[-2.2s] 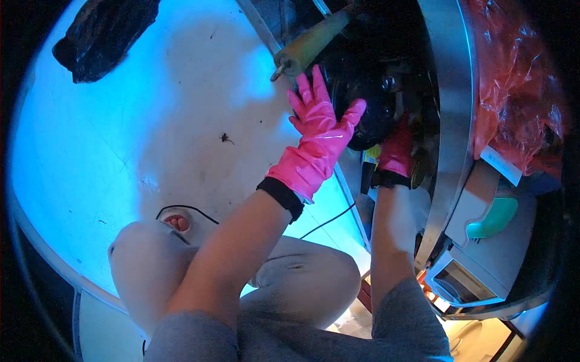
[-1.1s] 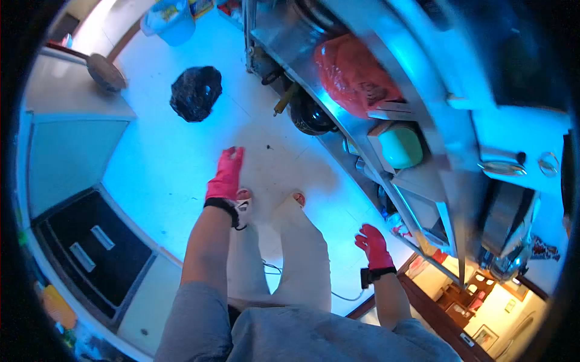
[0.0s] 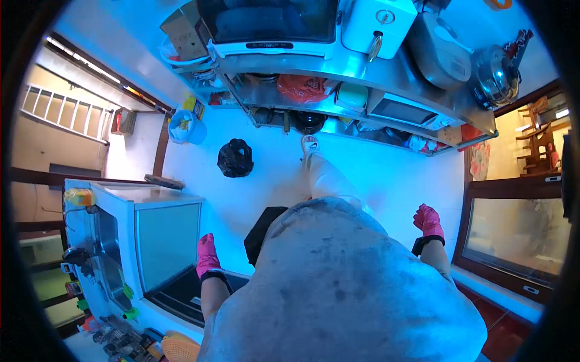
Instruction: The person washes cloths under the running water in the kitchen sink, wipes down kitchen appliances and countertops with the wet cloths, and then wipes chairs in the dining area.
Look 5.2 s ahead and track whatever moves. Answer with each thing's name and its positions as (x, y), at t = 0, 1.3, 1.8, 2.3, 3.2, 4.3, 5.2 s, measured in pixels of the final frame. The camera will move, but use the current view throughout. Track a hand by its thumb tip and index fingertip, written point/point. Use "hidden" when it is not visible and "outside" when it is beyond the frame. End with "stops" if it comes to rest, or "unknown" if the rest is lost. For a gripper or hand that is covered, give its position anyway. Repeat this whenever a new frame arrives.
light grey cloth: hidden (438, 340) (435, 347) (422, 341) (518, 230) (449, 81) (458, 92)
brown and teal striped cloth: hidden hidden (408, 359) (447, 328) (505, 251) (514, 214) (479, 111)
left hand: (209, 230)/(206, 231) (301, 188)/(302, 180) (388, 195)/(383, 189) (442, 201)/(439, 190) (521, 233)/(518, 234) (463, 90)/(458, 76) (490, 73)/(480, 66)
right hand: (422, 202)/(419, 204) (418, 306)/(418, 305) (430, 343)/(433, 353) (417, 337)/(418, 343) (507, 248)/(519, 239) (520, 206)/(517, 204) (492, 110)/(492, 103)

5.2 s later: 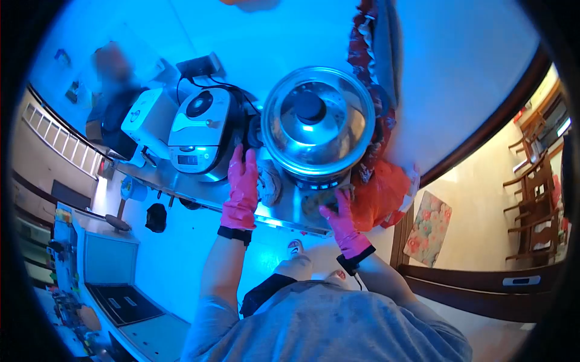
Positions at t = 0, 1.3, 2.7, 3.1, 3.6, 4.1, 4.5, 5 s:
light grey cloth: (268, 182) (268, 182) (268, 182) (266, 183) (266, 146) (242, 189) (314, 225) (305, 214)
brown and teal striped cloth: (319, 205) (324, 201) (324, 201) (324, 201) (324, 201) (324, 201) (325, 204) (388, 232)
left hand: (253, 152)/(244, 144) (252, 106)/(255, 108) (228, 170)/(228, 166) (250, 181)/(244, 170) (272, 144)/(260, 130) (244, 197)/(235, 177) (310, 246)/(304, 227) (317, 221)/(306, 207)
right hand: (326, 206)/(340, 190) (378, 104)/(371, 109) (302, 91)/(307, 71) (299, 99)/(302, 79) (355, 113)/(364, 82) (394, 156)/(398, 140) (327, 214)/(323, 190) (384, 238)/(385, 226)

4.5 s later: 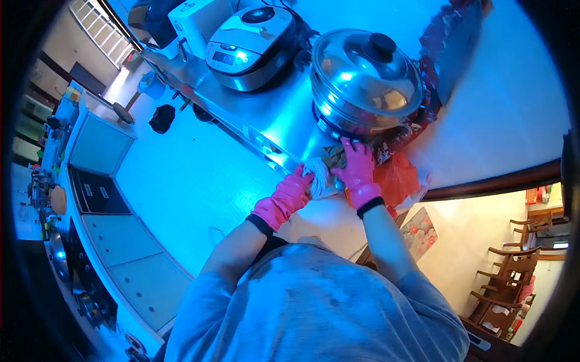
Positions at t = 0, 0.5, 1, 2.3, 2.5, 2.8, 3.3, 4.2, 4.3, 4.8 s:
light grey cloth: (316, 176) (313, 163) (244, 109) (293, 204) (237, 215) (194, 283) (179, 280) (358, 306) (375, 295) (433, 278)
brown and teal striped cloth: (337, 158) (381, 218) (390, 238) (393, 236) (383, 195) (354, 155) (396, 211) (387, 273) (396, 278) (453, 272)
left hand: (306, 192)/(308, 169) (323, 170)/(319, 151) (258, 120)/(242, 107) (295, 220)/(289, 198) (243, 224)/(237, 211) (191, 284)/(187, 279) (179, 273)/(180, 269) (367, 310)/(370, 304) (382, 294)/(386, 291) (435, 279)/(436, 270)
right hand: (337, 167)/(344, 141) (377, 221)/(383, 210) (377, 226)/(380, 225) (392, 238)/(394, 231) (383, 204)/(384, 191) (342, 162)/(343, 147) (360, 227)/(365, 209) (361, 295)/(380, 271) (379, 301)/(397, 279) (448, 296)/(459, 275)

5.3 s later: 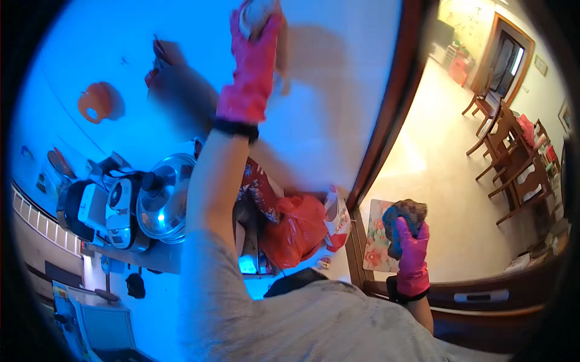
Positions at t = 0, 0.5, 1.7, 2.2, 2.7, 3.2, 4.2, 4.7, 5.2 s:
light grey cloth: (260, 18) (273, 174) (329, 185) (287, 152) (251, 115) (283, 151) (431, 285) (445, 295) (427, 300)
brown and teal striped cloth: (404, 222) (388, 179) (404, 175) (400, 164) (408, 156) (387, 157) (386, 194) (392, 234) (398, 157)
left hand: (282, 25)/(253, 7) (289, 161)/(282, 155) (346, 179)/(337, 178) (323, 145)/(310, 138) (279, 108)/(264, 97) (311, 149)/(294, 146) (425, 294)/(420, 302) (442, 301)/(443, 306) (433, 303)/(433, 308)
right hand: (400, 219)/(405, 209) (394, 175)/(396, 174) (411, 169)/(409, 168) (402, 157)/(397, 158) (408, 154)/(407, 156) (386, 150)/(384, 155) (386, 193)/(383, 194) (387, 213)/(382, 225) (391, 174)/(390, 156)

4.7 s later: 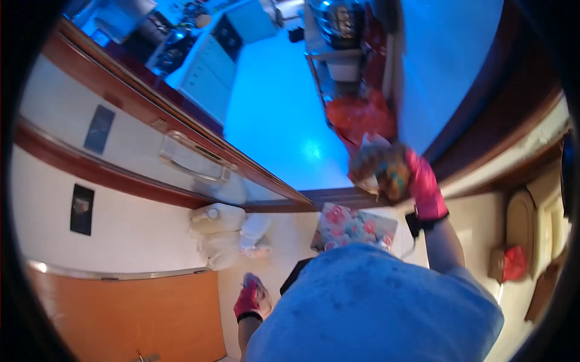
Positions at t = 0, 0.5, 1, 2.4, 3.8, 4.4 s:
light grey cloth: (258, 291) (265, 271) (276, 300) (304, 323) (283, 293) (282, 335)
brown and teal striped cloth: (381, 169) (471, 18) (418, 129) (403, 174) outside (426, 105)
left hand: (251, 283)/(246, 285) (256, 275)/(251, 277) (268, 305)/(261, 308) (288, 315)/(289, 328) (272, 287)/(277, 292) (276, 322)/(280, 328)
right hand: (412, 153)/(394, 152) (449, 19)/(461, 1) (423, 136)/(426, 131) (404, 174)/(407, 173) (486, 37)/(487, 14) (439, 120)/(441, 111)

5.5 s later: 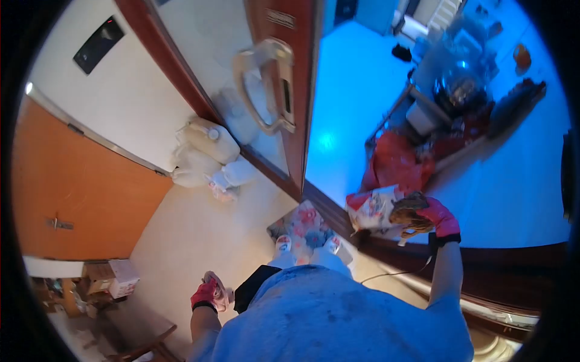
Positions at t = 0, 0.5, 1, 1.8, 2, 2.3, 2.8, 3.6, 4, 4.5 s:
light grey cloth: (216, 290) (212, 283) (210, 319) (211, 360) outside outside outside outside outside outside
brown and teal striped cloth: (411, 214) (319, 140) (356, 259) (298, 304) (285, 313) (267, 323) (163, 306) outside outside outside
left hand: (214, 276)/(208, 284) (200, 273)/(202, 279) (192, 291)/(196, 295) (200, 359)/(206, 360) outside outside outside outside outside outside
right hand: (416, 210)/(413, 199) (309, 152)/(322, 140) (359, 258)/(366, 248) (329, 319)/(335, 309) (311, 326)/(319, 315) (260, 326)/(269, 315) (157, 307)/(157, 296) outside unknown

